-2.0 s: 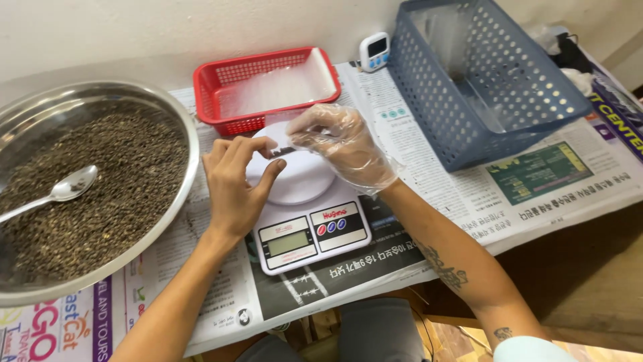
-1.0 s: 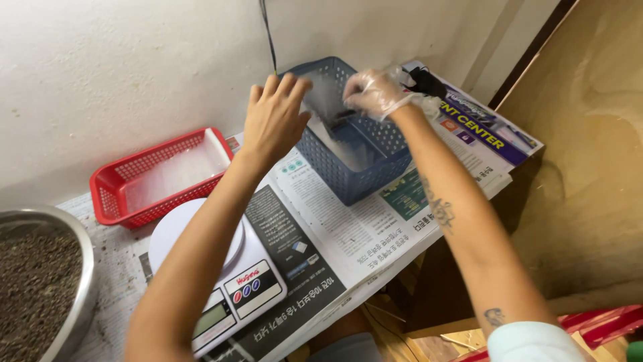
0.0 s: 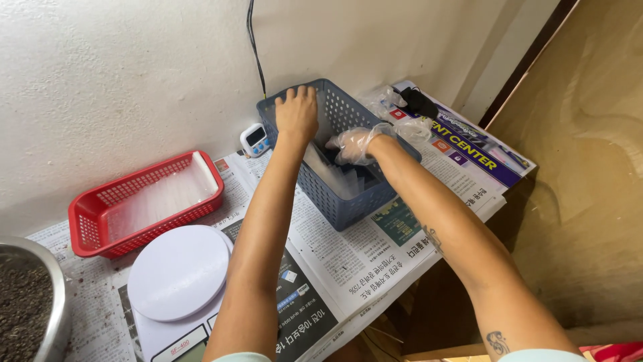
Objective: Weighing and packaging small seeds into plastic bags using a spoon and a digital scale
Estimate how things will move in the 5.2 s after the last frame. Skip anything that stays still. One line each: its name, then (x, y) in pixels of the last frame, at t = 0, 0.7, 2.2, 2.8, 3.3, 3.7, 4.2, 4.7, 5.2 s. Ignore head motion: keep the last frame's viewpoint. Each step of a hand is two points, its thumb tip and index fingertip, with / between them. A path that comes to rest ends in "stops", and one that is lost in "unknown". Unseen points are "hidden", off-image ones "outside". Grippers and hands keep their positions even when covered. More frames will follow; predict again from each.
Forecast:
clear plastic seed bag: (325, 126) (304, 129) stops
clear plastic seed bag: hidden hidden (131, 199) (116, 271) (117, 292) (122, 291) (129, 284) (114, 251) (120, 271)
left hand: (311, 110)/(311, 93) (293, 110)/(298, 106) (118, 209)/(121, 206) (113, 295)/(95, 276) (121, 296)/(111, 294) (117, 293)/(129, 287) (122, 300)/(69, 275) (128, 263)/(77, 247) (117, 284)/(84, 276)
right hand: (336, 162)/(328, 146) (333, 141)/(336, 143) (164, 246)/(153, 245) (142, 271)/(143, 259) (119, 289)/(118, 273) (113, 317)/(109, 274) (143, 290)/(131, 252) (130, 287)/(122, 225) (139, 296)/(136, 245)

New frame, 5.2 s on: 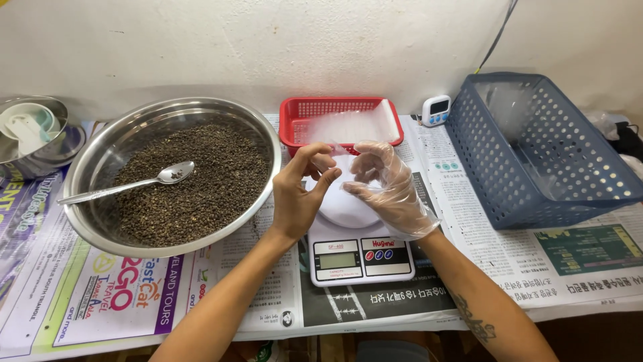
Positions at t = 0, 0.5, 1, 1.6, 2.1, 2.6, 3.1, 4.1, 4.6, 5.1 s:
clear plastic seed bag: (344, 159) (351, 165) (353, 156) (348, 156) (351, 157) (355, 140) (361, 162) (354, 160) (354, 169) (363, 164)
left hand: (341, 168)/(330, 149) (334, 160)/(328, 155) (325, 154)/(330, 153) (326, 157)/(321, 147) (328, 157)/(328, 160) (323, 156)/(337, 149) (332, 165)/(343, 158) (349, 173)/(338, 149) (359, 183)/(349, 151) (324, 170)/(315, 145)
right hand: (341, 186)/(356, 146) (370, 151)/(374, 148) (378, 149)/(390, 141) (366, 159)/(376, 150) (373, 153)/(382, 146) (362, 162)/(385, 130) (353, 167)/(367, 140) (351, 169)/(362, 146) (341, 182)/(353, 151) (344, 172)/(356, 148)

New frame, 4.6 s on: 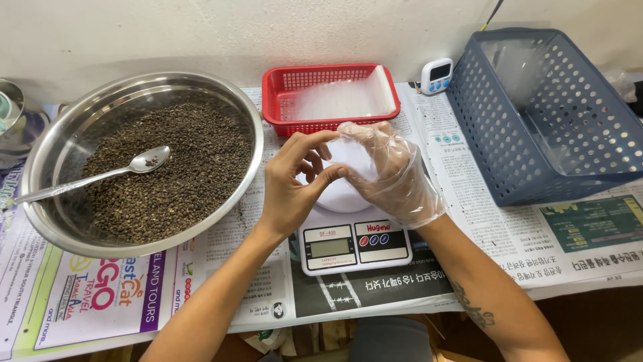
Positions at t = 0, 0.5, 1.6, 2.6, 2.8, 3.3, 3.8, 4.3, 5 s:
clear plastic seed bag: (344, 151) (355, 143) (171, 106) (174, 103) (176, 101) (175, 106) (177, 119) (177, 126) (176, 128)
metal spoon: (104, 175) (104, 175) (90, 151) (101, 168) (93, 167) (96, 174) (89, 165) (97, 151) (93, 140)
left hand: (350, 166)/(337, 131) (308, 155)/(297, 125) (69, 147)/(73, 152) (88, 167)/(86, 170) (84, 169)/(76, 172) (83, 172)/(80, 175) (74, 164)/(74, 166) (85, 152)/(81, 150) (85, 141)/(79, 140)
right hand: (330, 166)/(342, 130) (333, 154)/(346, 126) (176, 124)/(183, 104) (180, 122)/(185, 103) (181, 123)/(187, 105) (183, 123)/(187, 104) (188, 137)/(192, 114) (188, 143)/(192, 123) (187, 145)/(188, 125)

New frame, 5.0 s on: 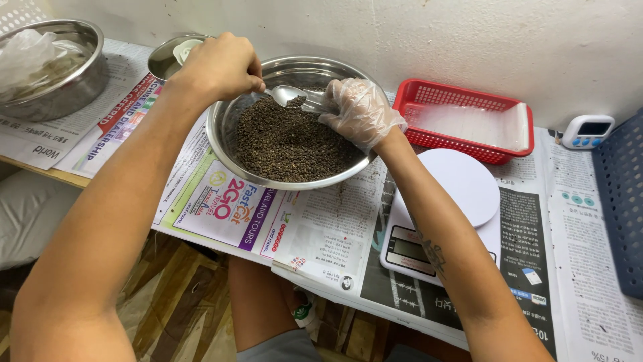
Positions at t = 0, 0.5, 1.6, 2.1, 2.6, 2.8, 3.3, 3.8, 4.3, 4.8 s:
clear plastic seed bag: (320, 103) (320, 98) (392, 68) (381, 75) (464, 115) (471, 124) (457, 136) (455, 153) (447, 154) (448, 153)
metal spoon: (268, 92) (263, 95) (259, 124) (272, 133) (285, 136) stops
left hand: (262, 91)/(258, 89) (255, 93)/(251, 93) (248, 120)/(246, 127) (273, 122)/(273, 115) (461, 150)/(451, 126) (460, 143)/(459, 135) (448, 149)/(447, 143) (447, 160)/(448, 154) (454, 163)/(453, 152) (457, 166)/(453, 150)
right hand: (322, 118)/(330, 103) (323, 113)/(331, 103) (381, 65)/(358, 57) (375, 66)/(354, 65) (454, 111)/(431, 86) (473, 130)/(465, 102) (454, 147)/(460, 138) (457, 158)/(461, 148) (447, 156)/(455, 147) (451, 158)/(459, 148)

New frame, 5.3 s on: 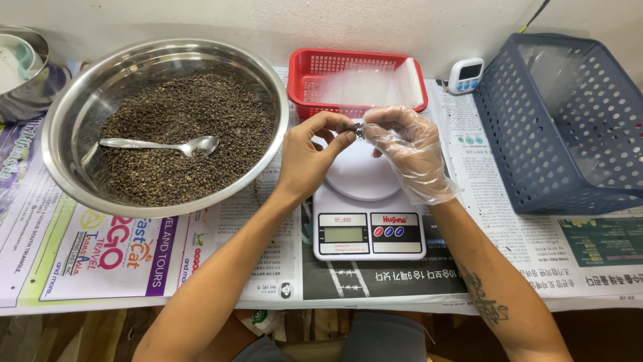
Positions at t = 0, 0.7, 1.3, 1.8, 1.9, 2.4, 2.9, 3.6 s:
right hand: (358, 129)/(365, 117) (361, 125)/(368, 113) (362, 125)/(372, 110) (360, 132)/(370, 116) (360, 133)/(369, 117) (368, 119)/(373, 110) (367, 121)/(372, 111) (357, 139)/(359, 137)

